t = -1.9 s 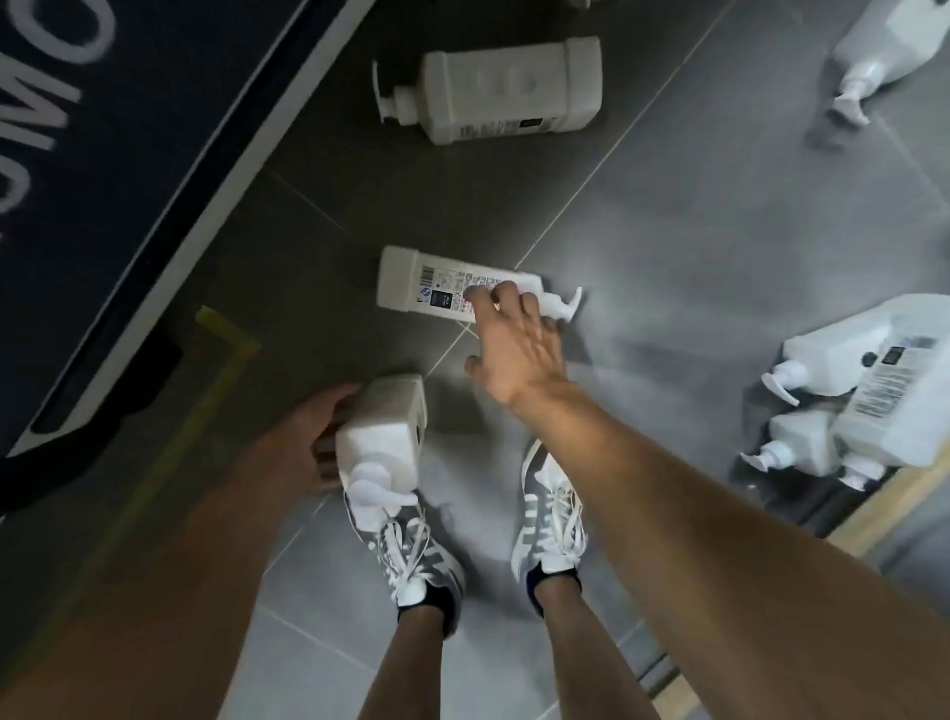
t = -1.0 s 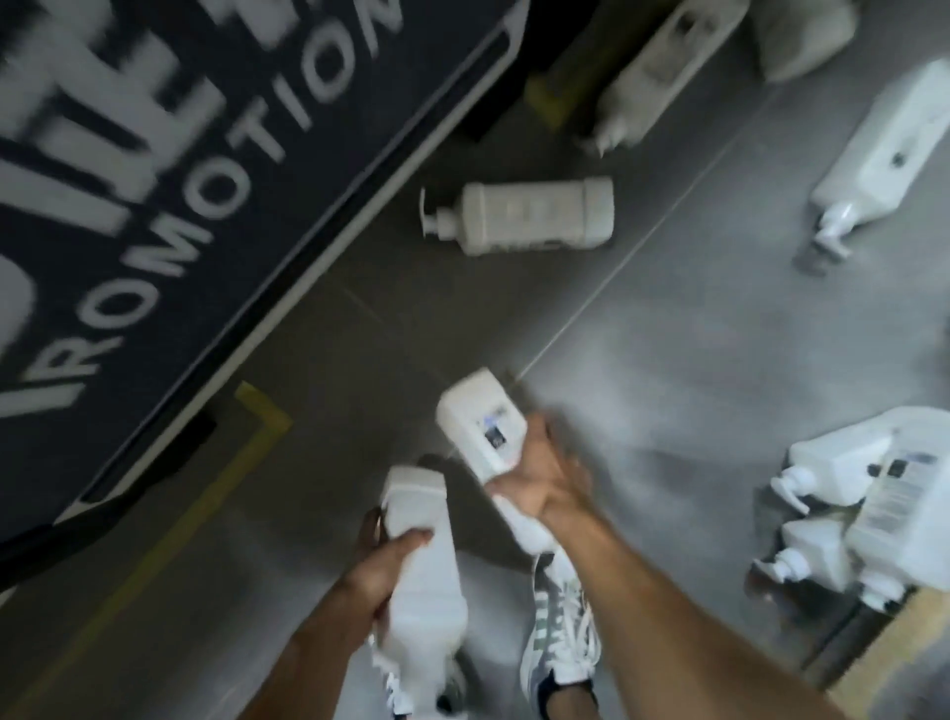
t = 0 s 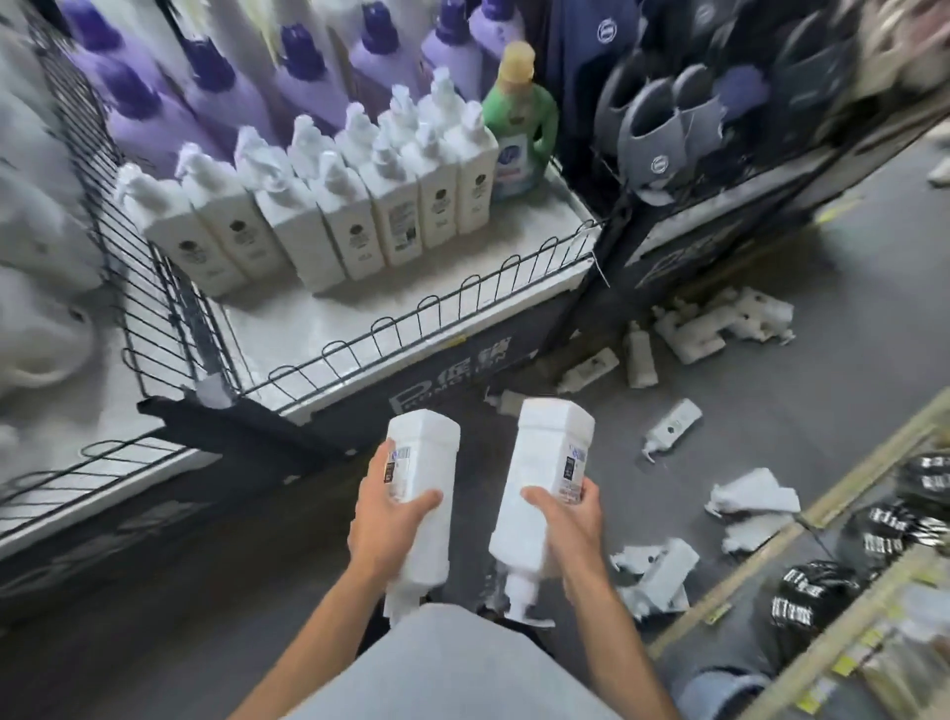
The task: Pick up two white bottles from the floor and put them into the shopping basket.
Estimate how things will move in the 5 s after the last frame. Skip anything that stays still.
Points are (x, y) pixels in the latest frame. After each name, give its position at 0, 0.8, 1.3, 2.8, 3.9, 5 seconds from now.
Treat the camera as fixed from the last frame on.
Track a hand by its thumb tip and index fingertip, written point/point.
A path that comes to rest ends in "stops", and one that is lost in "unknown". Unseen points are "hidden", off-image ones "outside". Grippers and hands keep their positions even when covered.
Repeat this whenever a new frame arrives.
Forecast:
white pump bottle: (419, 502) (186, 527) outside hidden hidden hidden
white pump bottle: (542, 490) (393, 468) (230, 501) outside hidden hidden
left hand: (442, 494)/(392, 439) (214, 532)/(77, 450) outside unknown
right hand: (523, 500)/(560, 479) (383, 515)/(393, 361) (302, 574)/(176, 434) unknown

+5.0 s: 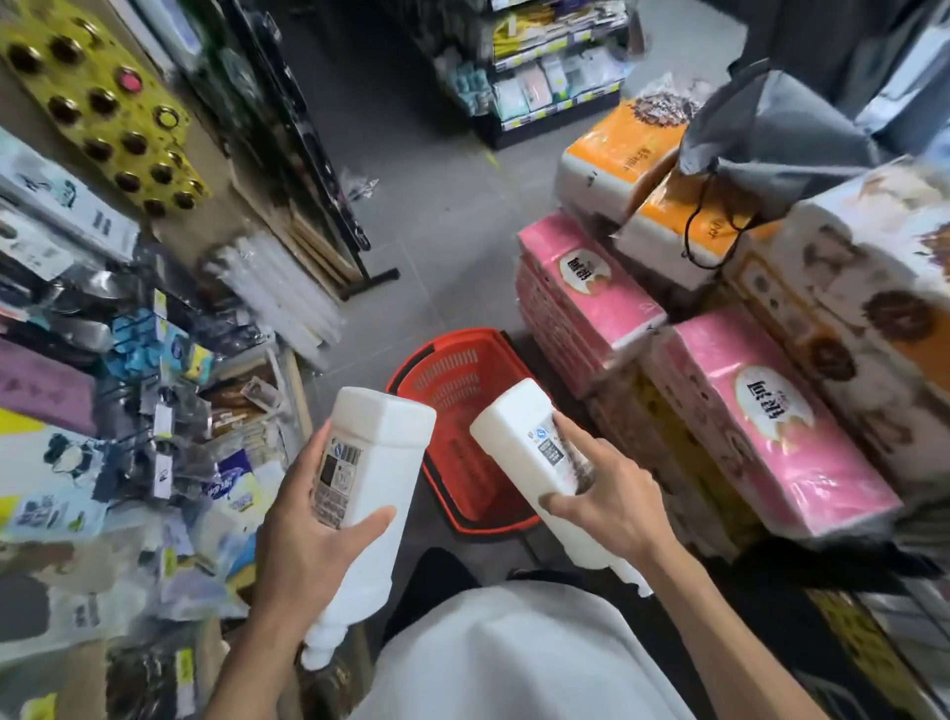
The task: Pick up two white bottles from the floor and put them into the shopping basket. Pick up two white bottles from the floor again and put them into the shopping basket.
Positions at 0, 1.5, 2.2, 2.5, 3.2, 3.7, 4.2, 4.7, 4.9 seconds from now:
white pump bottle: (365, 505) (459, 407) (458, 433) (458, 435) (472, 447) stops
white pump bottle: (548, 475) (515, 483) (511, 479) (512, 476) (513, 465) stops
left hand: (392, 515)/(335, 424) (473, 388)/(460, 360) (468, 415)/(454, 395) (461, 418)/(450, 401) (469, 390)/(470, 375) (460, 360)/(473, 334) (489, 346)/(511, 313) (496, 364)/(536, 337) (507, 394)/(555, 373)
right hand: (543, 503)/(555, 410) (499, 418)/(524, 391) (490, 440)/(503, 417) (499, 436)/(504, 429) (490, 399)/(496, 383) (493, 363)/(505, 344) (525, 344)/(549, 321) (533, 388)/(586, 383) (540, 444)/(596, 453)

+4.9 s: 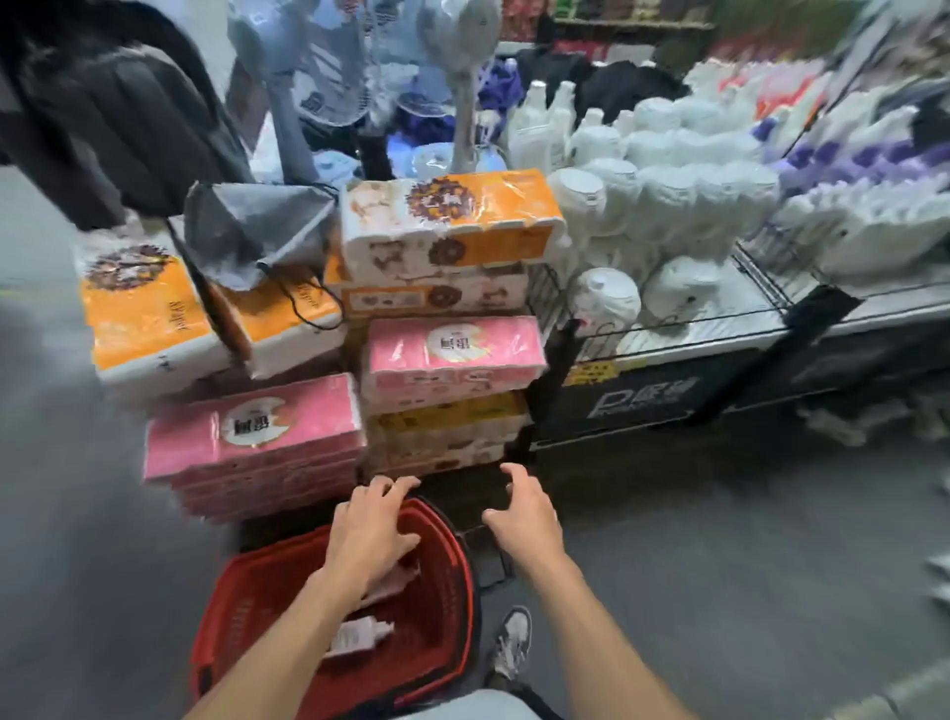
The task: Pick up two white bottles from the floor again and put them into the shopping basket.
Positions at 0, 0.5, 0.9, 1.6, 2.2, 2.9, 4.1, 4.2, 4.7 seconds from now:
left hand: (420, 531)/(416, 474) (676, 548)/(687, 491) (847, 550)/(870, 503) outside outside outside outside outside outside
right hand: (486, 510)/(503, 463) (776, 604)/(804, 574) outside outside outside outside outside outside outside

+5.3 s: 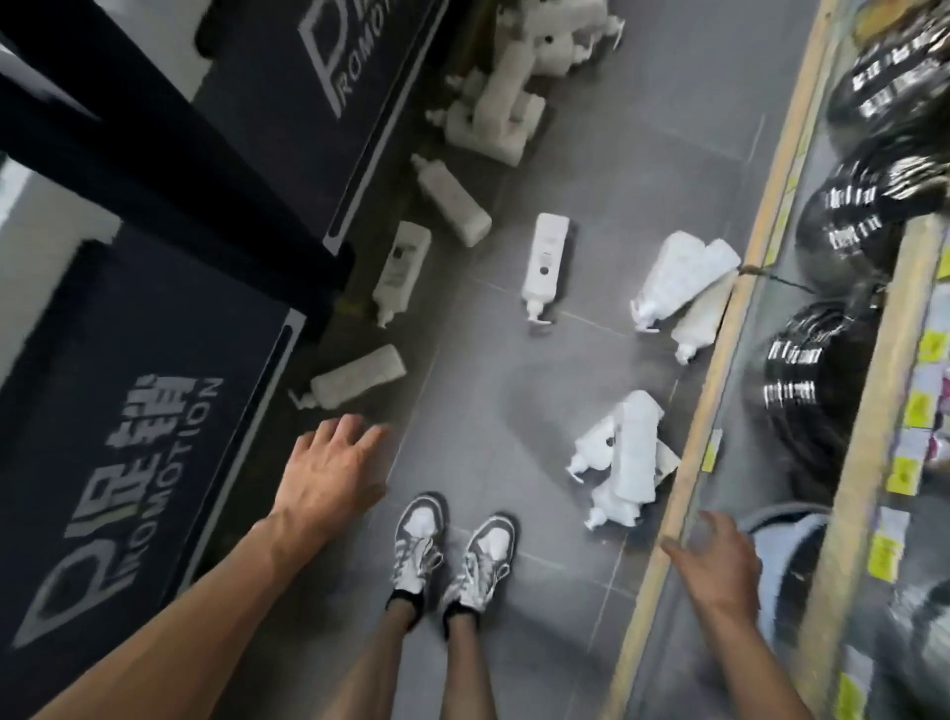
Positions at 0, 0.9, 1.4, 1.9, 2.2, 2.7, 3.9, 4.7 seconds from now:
white pump bottle: (355, 377) (360, 378) (344, 384) (395, 416) (321, 491) outside hidden hidden
white pump bottle: (635, 453) (632, 453) (631, 455) (635, 460) (665, 502) hidden hidden hidden
left hand: (388, 495)/(389, 428) (379, 406)/(357, 361) (351, 409)/(340, 377) (420, 426)/(373, 403) (374, 515)/(255, 478) unknown
right hand: (658, 543)/(698, 522) (606, 456)/(647, 443) (610, 446)/(646, 447) (609, 445)/(664, 442) (631, 539)/(722, 471) unknown

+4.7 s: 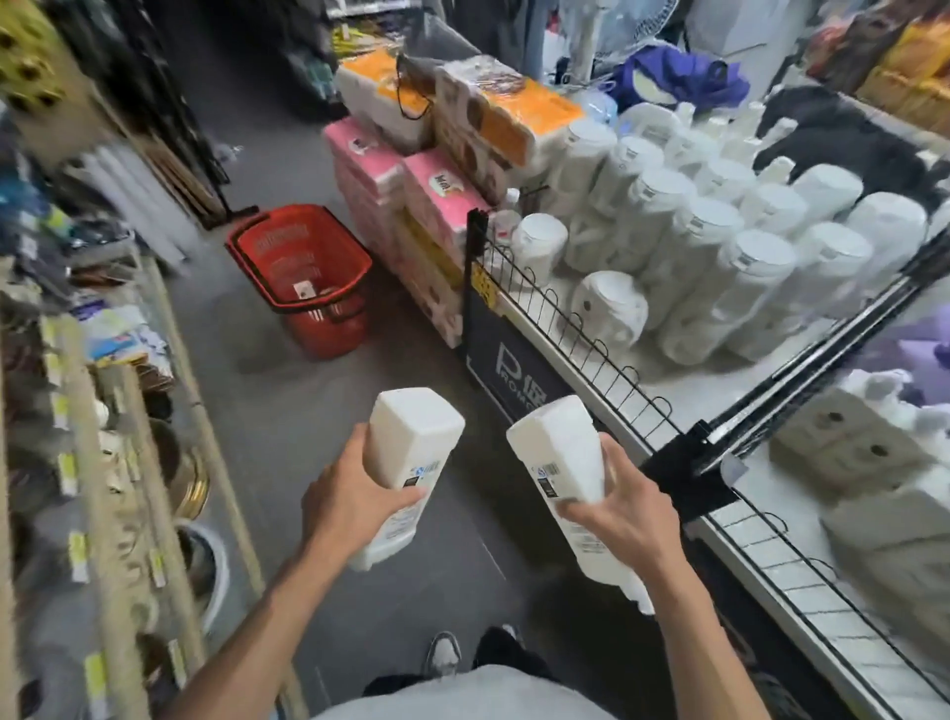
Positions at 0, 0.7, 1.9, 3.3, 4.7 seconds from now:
white pump bottle: (402, 475) (283, 398) (135, 236) (111, 107) (231, 157)
white pump bottle: (573, 490) (441, 348) (304, 238) (248, 151) (300, 213)
left hand: (426, 494)/(377, 431) (314, 402)/(243, 381) (165, 241)/(117, 236) (132, 122)/(107, 106) (244, 168)/(232, 161)
right hand: (559, 507)/(586, 443) (428, 342)/(428, 298) (272, 214)/(278, 185) (205, 113)/(225, 92) (271, 167)/(295, 165)

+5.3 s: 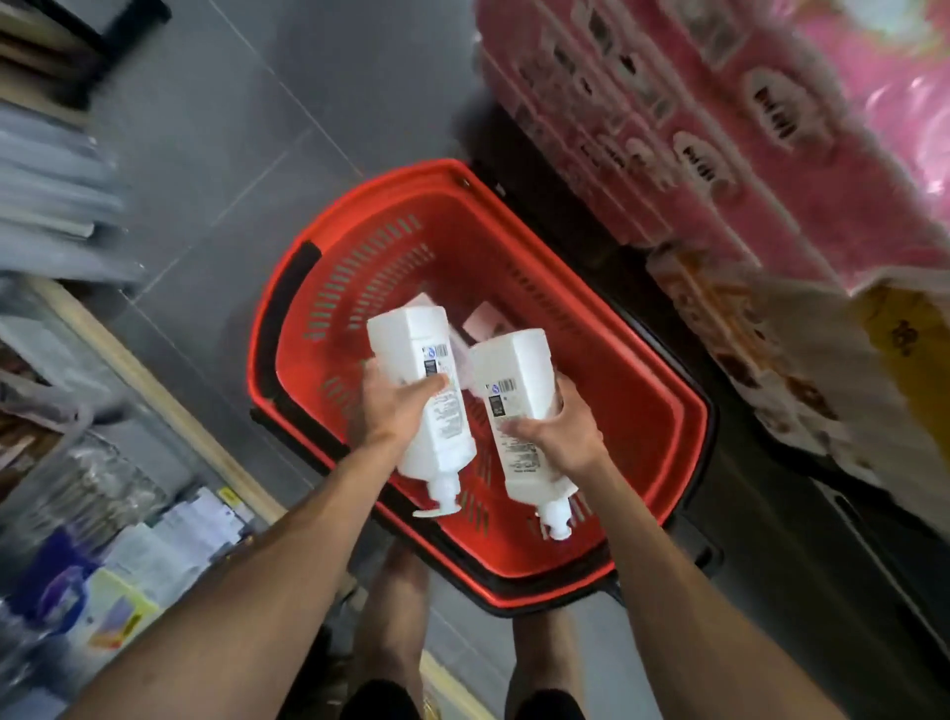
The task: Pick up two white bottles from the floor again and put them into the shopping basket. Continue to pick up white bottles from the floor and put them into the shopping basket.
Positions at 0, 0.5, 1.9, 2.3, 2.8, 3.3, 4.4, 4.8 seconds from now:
white pump bottle: (425, 395) (420, 362) (415, 378) (415, 378) hidden hidden hidden hidden
white pump bottle: (522, 419) (493, 391) (504, 401) (504, 401) (504, 401) hidden hidden hidden
left hand: (443, 378)/(399, 369) (435, 350)/(394, 350) (560, 641)/(566, 507) outside unknown
right hand: (500, 429)/(538, 377) (471, 392)/(501, 356) (642, 652)/(661, 532) outside unknown

